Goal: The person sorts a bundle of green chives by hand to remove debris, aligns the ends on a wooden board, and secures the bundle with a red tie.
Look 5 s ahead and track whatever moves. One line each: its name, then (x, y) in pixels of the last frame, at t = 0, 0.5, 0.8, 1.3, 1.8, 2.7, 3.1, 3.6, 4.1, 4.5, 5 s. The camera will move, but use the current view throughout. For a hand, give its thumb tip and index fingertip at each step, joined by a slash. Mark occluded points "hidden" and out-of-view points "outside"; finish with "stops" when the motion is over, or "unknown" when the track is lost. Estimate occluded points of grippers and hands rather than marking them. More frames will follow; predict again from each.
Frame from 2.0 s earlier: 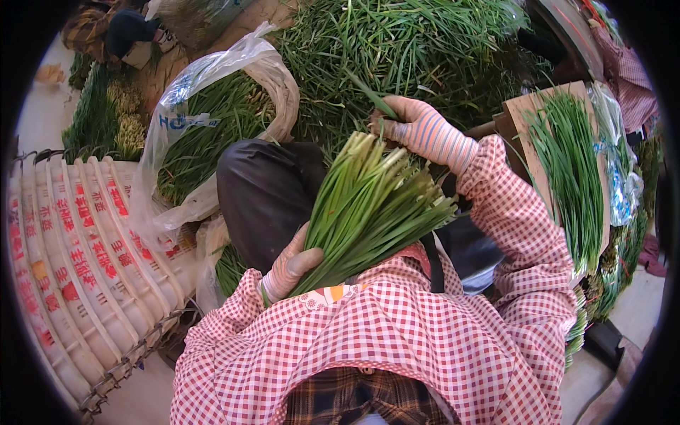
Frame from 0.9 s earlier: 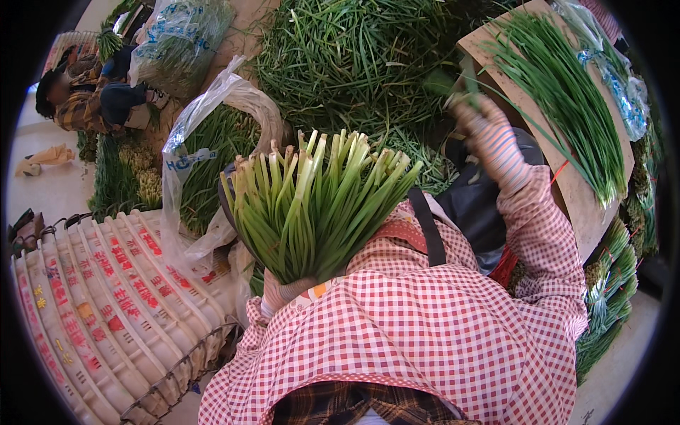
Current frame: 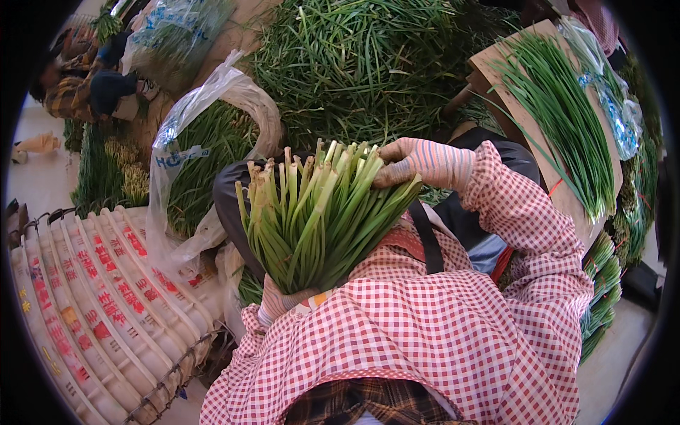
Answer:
bundle of green chives: (317, 221) (320, 223) (311, 223) (300, 226) (308, 227) (298, 224) (279, 227) (292, 224) (315, 221) (348, 245) (340, 242)
single chive leaf: (386, 120) (350, 108) (336, 121) (424, 42) (304, 132) (381, 84) hidden hidden hidden hidden hidden
left hand: (316, 291)/(283, 256) (316, 291)/(290, 252) (309, 292)/(302, 257) (286, 288)/(297, 253) (289, 289)/(299, 253) (291, 290)/(294, 254) (289, 291)/(298, 253) (290, 291)/(298, 251) (309, 287)/(304, 239) (327, 297)/(330, 246) (311, 266)/(325, 241)
right hand: (373, 181)/(361, 179) (352, 147)/(351, 147) (353, 139)/(352, 133) (424, 58)/(429, 52) (309, 160)/(304, 161) (374, 117)/(371, 117) (393, 142)/(392, 117) (344, 174)/(323, 170) (422, 89)/(428, 72) (380, 221)/(365, 198) (366, 229)/(362, 207)

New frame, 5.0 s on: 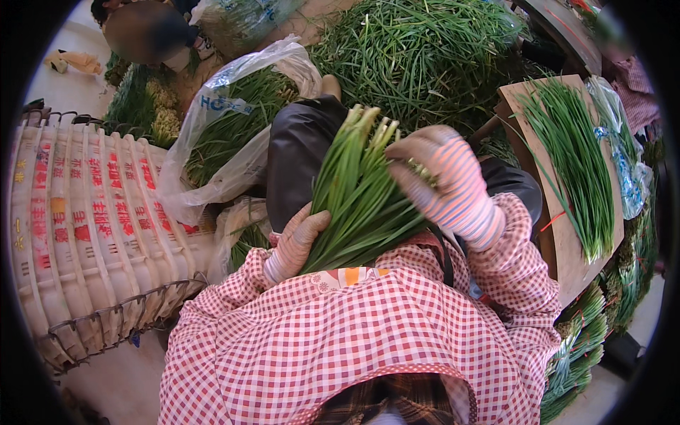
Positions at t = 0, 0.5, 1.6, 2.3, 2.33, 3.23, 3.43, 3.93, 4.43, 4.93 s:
bundle of green chives: (359, 202) (361, 174) (386, 172) (411, 173) (410, 174) (394, 196) (399, 195) (388, 187) (385, 183) (378, 186)
left hand: (326, 214)/(344, 200) (341, 207)/(345, 190) (356, 211)/(364, 118) (411, 219)/(403, 113) (413, 218)/(406, 113) (383, 239)/(410, 182) (387, 226)/(403, 182) (377, 215)/(385, 177) (373, 216)/(378, 172) (374, 244)/(398, 177)
right hand: (394, 176)/(396, 154) (351, 220)/(356, 208) (405, 110)/(387, 107) (426, 126)/(411, 115) (425, 127)/(410, 116) (429, 165)/(419, 154) (454, 185)/(444, 141) (439, 129)/(438, 118) (480, 143)/(454, 125) (405, 202)/(366, 123)

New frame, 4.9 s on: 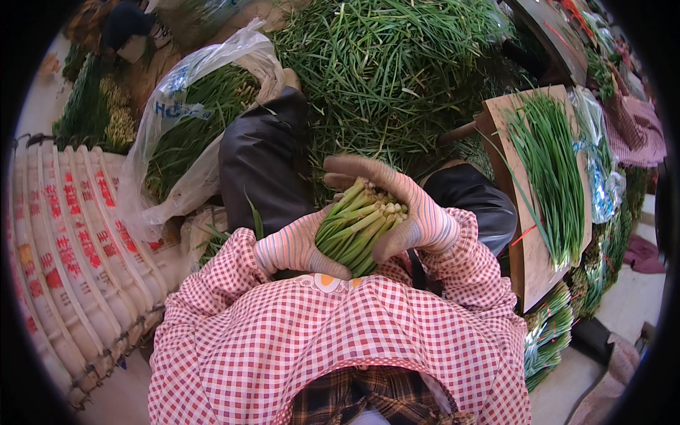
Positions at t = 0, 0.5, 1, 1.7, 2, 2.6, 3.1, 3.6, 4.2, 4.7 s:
bundle of green chives: (356, 228) (414, 172) (403, 87) (395, 9) (411, 24) (333, 64) (356, 47) (439, 103) (414, 159) (429, 180)
left hand: (353, 285)/(373, 205) (347, 238)/(355, 111) (425, 120)/(483, 136) (445, 138)/(455, 99) (461, 139)/(457, 96) (362, 110)/(395, 85) (400, 121)/(422, 99) (498, 191)/(512, 182) (300, 137)/(305, 122) (423, 163)/(431, 144)
right hand: (389, 264)/(342, 154) (541, 120)/(539, 104) (493, 61)/(508, 62) (455, 165)/(463, 108) (414, 173)/(459, 103) (391, 206)/(398, 125) (418, 163)/(435, 120) (488, 236)/(521, 174) (463, 250)/(486, 205) (461, 244)/(475, 194)

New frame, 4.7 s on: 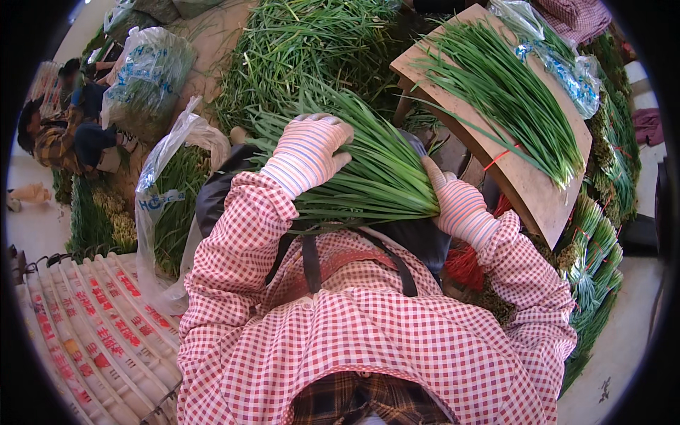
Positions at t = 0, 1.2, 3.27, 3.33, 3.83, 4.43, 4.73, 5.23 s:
bundle of green chives: (367, 168) (378, 132) (398, 133) (400, 134) (379, 129) (349, 160) (334, 164) (369, 190)
left hand: (346, 157)/(345, 136) (210, 164)/(209, 147) (243, 129)/(237, 122) (244, 132)/(235, 114) (291, 154)/(292, 147) (372, 155)/(380, 152) (345, 108)/(374, 93) (360, 160)/(406, 146)
right hand: (439, 213)/(426, 157) (449, 214)/(432, 185) (447, 231)/(449, 198) (446, 230)/(449, 197) (436, 212)/(424, 201) (436, 239)/(437, 180) (439, 249)/(438, 193) (455, 243)/(463, 193)

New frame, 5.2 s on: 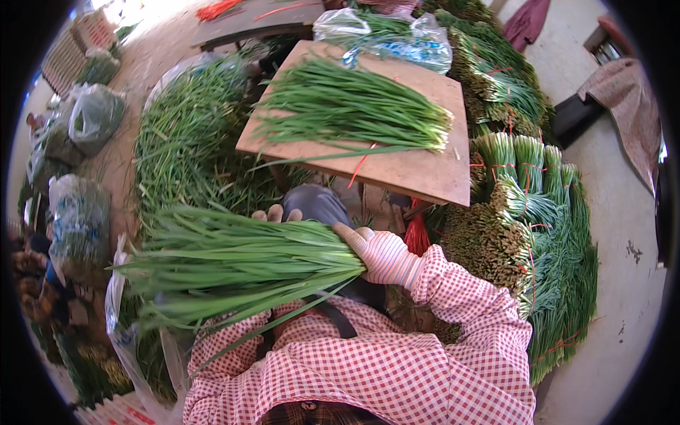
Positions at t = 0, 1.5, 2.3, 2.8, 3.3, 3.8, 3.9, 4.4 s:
bundle of green chives: (255, 260) (370, 113) (363, 113) (361, 111) (352, 109) (369, 126) stops
left hand: (237, 241)/(261, 213) (404, 163)/(423, 109) (408, 164)/(412, 115) (417, 162)/(422, 111) (417, 154)/(424, 104) (401, 141)/(404, 105) (394, 148)/(403, 104) (394, 145)/(404, 106)
right hand: (361, 262)/(339, 219) (469, 146)/(475, 129) (446, 115)/(444, 109) (418, 104)/(411, 105) (421, 153)/(419, 119) (418, 157)/(415, 108) (416, 159)/(413, 109) (428, 109)/(429, 103)

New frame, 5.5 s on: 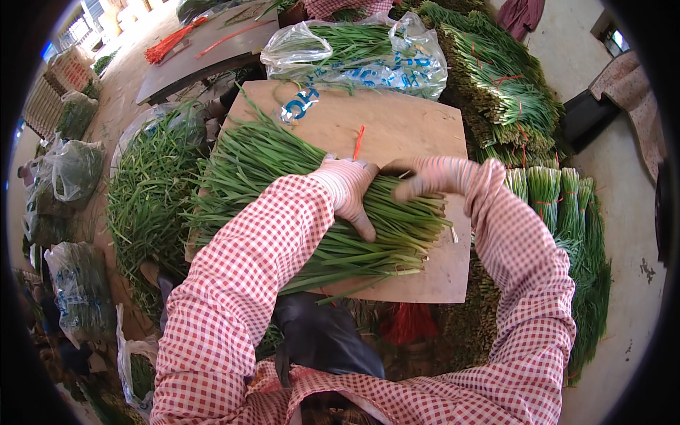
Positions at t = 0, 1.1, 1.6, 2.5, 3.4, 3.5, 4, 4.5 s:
bundle of green chives: (319, 207) (313, 208) (318, 204) (312, 210) (308, 206) (310, 207) (296, 202) (294, 205)
red plastic tie: (359, 142) (369, 190) (377, 185) (370, 197) (366, 294) (367, 294) (381, 232) (386, 233)
right hand: (387, 198)/(381, 167) (362, 220)/(367, 208) (382, 248)/(387, 181) (363, 300)/(352, 281) (370, 334)/(371, 325) (376, 331)/(374, 324) (383, 194)/(395, 175) (388, 183)/(394, 179)

